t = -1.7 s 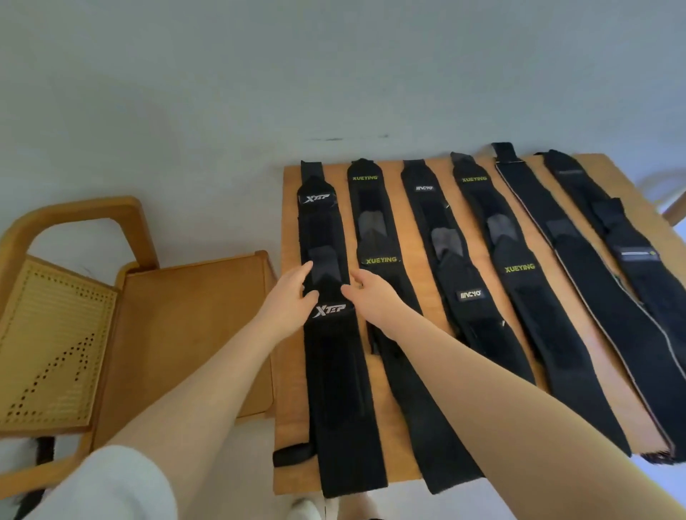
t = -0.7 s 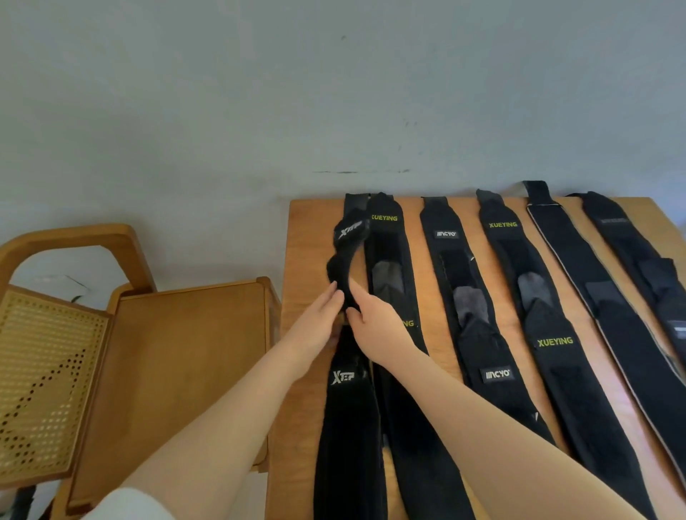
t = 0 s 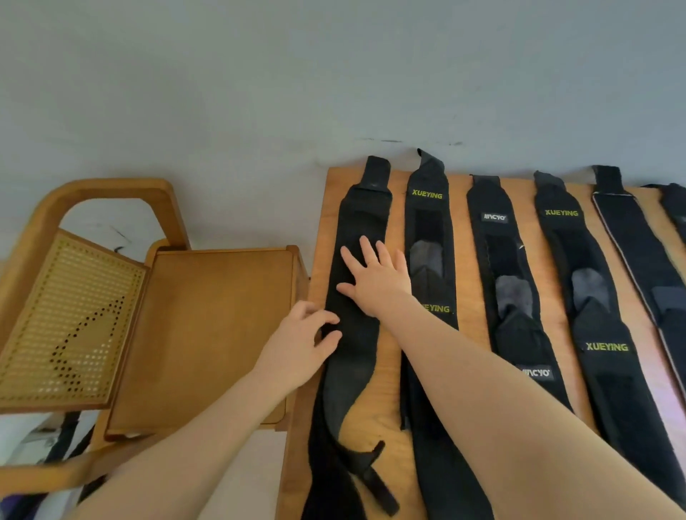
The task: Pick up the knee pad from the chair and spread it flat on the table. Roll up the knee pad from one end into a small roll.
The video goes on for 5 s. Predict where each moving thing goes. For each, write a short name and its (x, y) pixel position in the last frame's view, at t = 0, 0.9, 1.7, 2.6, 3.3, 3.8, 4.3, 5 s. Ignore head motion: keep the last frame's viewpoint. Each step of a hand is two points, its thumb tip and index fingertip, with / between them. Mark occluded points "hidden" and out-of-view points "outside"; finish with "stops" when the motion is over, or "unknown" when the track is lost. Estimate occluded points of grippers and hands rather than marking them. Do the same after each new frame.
black XTEP knee pad wrap: (350, 332) (325, 425) (359, 432) (351, 377) (355, 374) (356, 378) (354, 377) (350, 373)
left hand: (341, 329)/(341, 312) (325, 463)/(291, 418) (328, 435)/(347, 381) outside/(341, 513) outside/(346, 503) outside/(351, 514) (345, 517)/(356, 488) (340, 517)/(354, 489)
right hand: (340, 279)/(347, 242) (329, 495)/(334, 457) outside/(368, 507) outside/(352, 477) outside/(356, 493) outside/(355, 506) (363, 518)/(365, 497) (369, 512)/(369, 486)

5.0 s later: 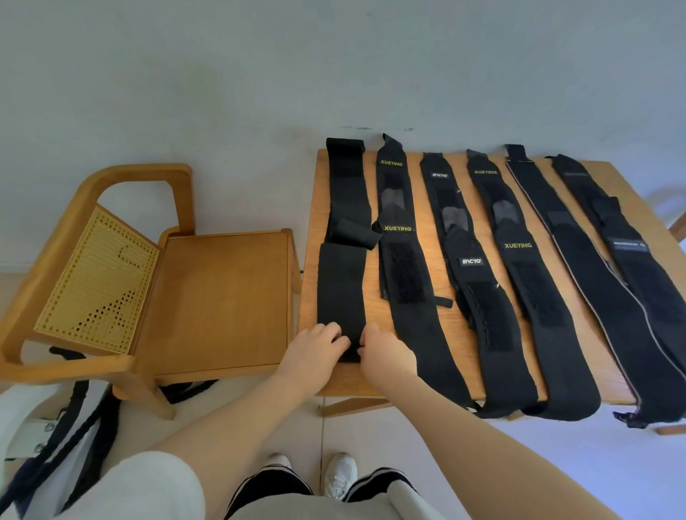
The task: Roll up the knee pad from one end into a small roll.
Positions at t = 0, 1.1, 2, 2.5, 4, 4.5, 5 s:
black XTEP knee pad wrap: (344, 252) (342, 256) (342, 259) (343, 254) (348, 271) stops
left hand: (342, 348)/(351, 335) (335, 371)/(341, 351) (345, 345)/(352, 331) (332, 336)/(342, 315) (337, 361)/(341, 339) (339, 356)/(342, 339) (339, 351)/(342, 335)
right hand: (362, 348)/(361, 335) (350, 359)/(352, 347) (351, 350)/(343, 333) (350, 339)/(343, 320) (350, 315)/(343, 293) (351, 336)/(339, 311) (337, 352)/(335, 325)

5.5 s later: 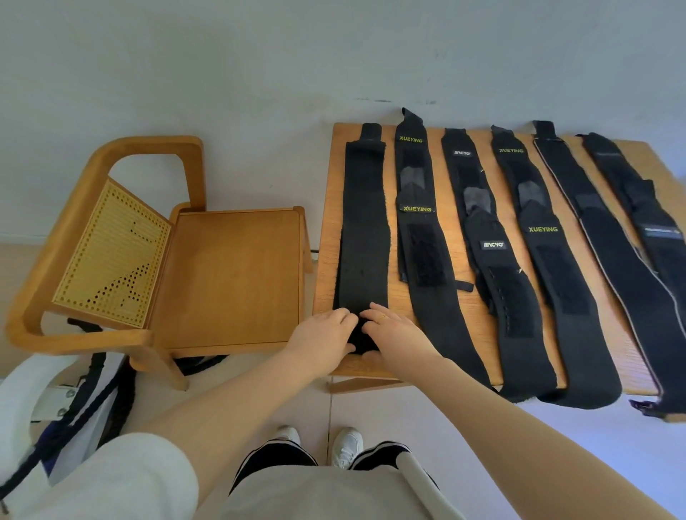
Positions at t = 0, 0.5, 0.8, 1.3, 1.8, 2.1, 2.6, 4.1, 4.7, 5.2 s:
black XTEP knee pad wrap: (363, 250) (367, 250) (366, 247) (368, 239) (369, 237) (366, 232) (368, 183) (337, 119) (344, 124) (352, 139)
left hand: (359, 335)/(360, 311) (359, 331)/(363, 315) (356, 323)/(361, 310) (358, 310)/(358, 301) (349, 313)/(357, 287) (353, 307)/(361, 272) (357, 162)/(359, 152) (328, 46)/(343, 68) (339, 74)/(340, 4) (343, 69)/(352, 87)
right hand: (360, 346)/(355, 319) (361, 336)/(359, 323) (360, 328)/(358, 316) (361, 320)/(361, 300) (368, 303)/(368, 293) (373, 287)/(377, 281) (392, 181)/(407, 159) (350, 63)/(367, 28) (376, 54)/(377, 72) (372, 104)/(391, 68)

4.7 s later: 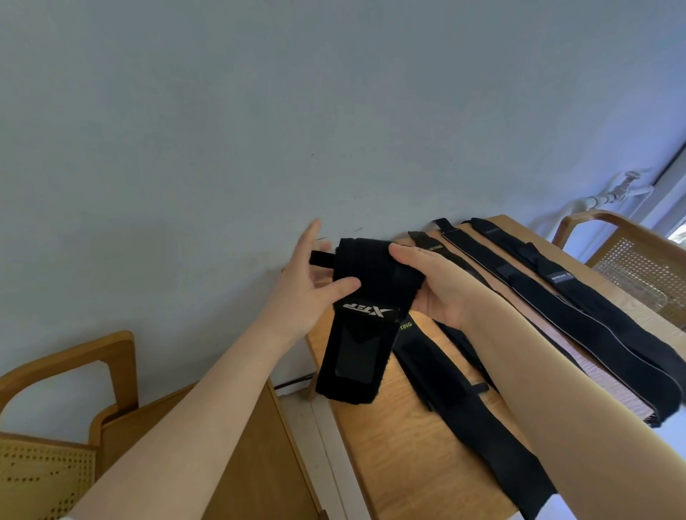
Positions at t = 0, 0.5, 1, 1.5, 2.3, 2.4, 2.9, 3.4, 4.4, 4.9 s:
black XTEP knee pad wrap: (370, 311) (374, 316) (398, 375) (365, 389) (356, 411) (358, 411) (371, 418) (369, 401) (365, 397) (373, 411)
left hand: (356, 273)/(334, 218) (348, 263)/(355, 271) (371, 343)/(363, 329) (354, 369)/(343, 355) (360, 393)/(338, 374) (362, 393)/(340, 374) (363, 397)/(342, 369) (362, 382)/(347, 347) (368, 370)/(353, 367) (365, 384)/(373, 373)
right hand: (388, 254)/(372, 254) (384, 284)/(383, 248) (349, 317)/(358, 315) (379, 358)/(375, 340) (363, 405)/(372, 391) (365, 406)/(374, 394) (391, 417)/(392, 409) (388, 412)/(387, 397) (365, 392)/(368, 385) (375, 394)/(371, 380)

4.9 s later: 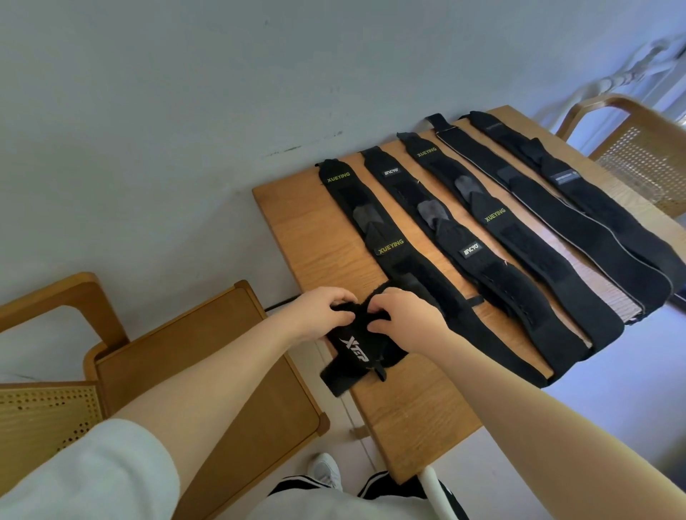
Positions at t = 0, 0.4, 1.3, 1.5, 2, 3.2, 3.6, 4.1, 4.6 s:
black XTEP knee pad wrap: (364, 337) (367, 336) (359, 295) (370, 294) (373, 278) (436, 318) (426, 313) (397, 272) (358, 274)
left hand: (354, 312)/(363, 298) (364, 318)/(383, 307) (353, 291)/(352, 244) (349, 281)/(348, 239) (350, 265)/(353, 228) (425, 303)/(407, 276) (426, 306)/(409, 272) (393, 266)/(373, 261) (365, 263)/(329, 255)
right hand: (366, 320)/(361, 306) (369, 335)/(365, 309) (362, 297)/(357, 273) (377, 291)/(380, 282) (390, 274)/(381, 262) (422, 287)/(413, 271) (451, 305)/(410, 257) (419, 246)/(411, 205) (377, 257)/(387, 243)

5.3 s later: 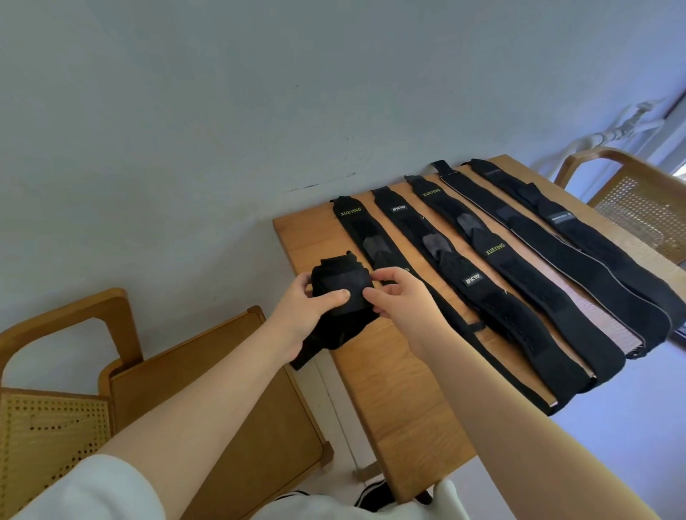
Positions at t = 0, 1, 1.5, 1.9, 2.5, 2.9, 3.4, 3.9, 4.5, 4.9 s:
black XTEP knee pad wrap: (341, 300) (376, 300) (414, 278) (410, 277) (412, 285) (448, 303) (412, 351) (414, 359) (398, 356) (394, 354)
left hand: (349, 290)/(335, 272) (369, 279)/(357, 263) (400, 257)/(403, 272) (405, 263)/(379, 243) (402, 281)/(389, 284) (423, 290)/(420, 316) (416, 326)/(401, 326) (414, 349)/(401, 308) (401, 365)/(399, 323) (400, 372)/(405, 327)
right hand: (363, 290)/(368, 275) (377, 287)/(394, 264) (422, 299)/(421, 222) (412, 256)/(409, 241) (422, 294)/(410, 258) (452, 304)/(423, 269) (407, 366)/(405, 319) (415, 369)/(397, 310) (414, 335)/(410, 326) (403, 338)/(386, 325)

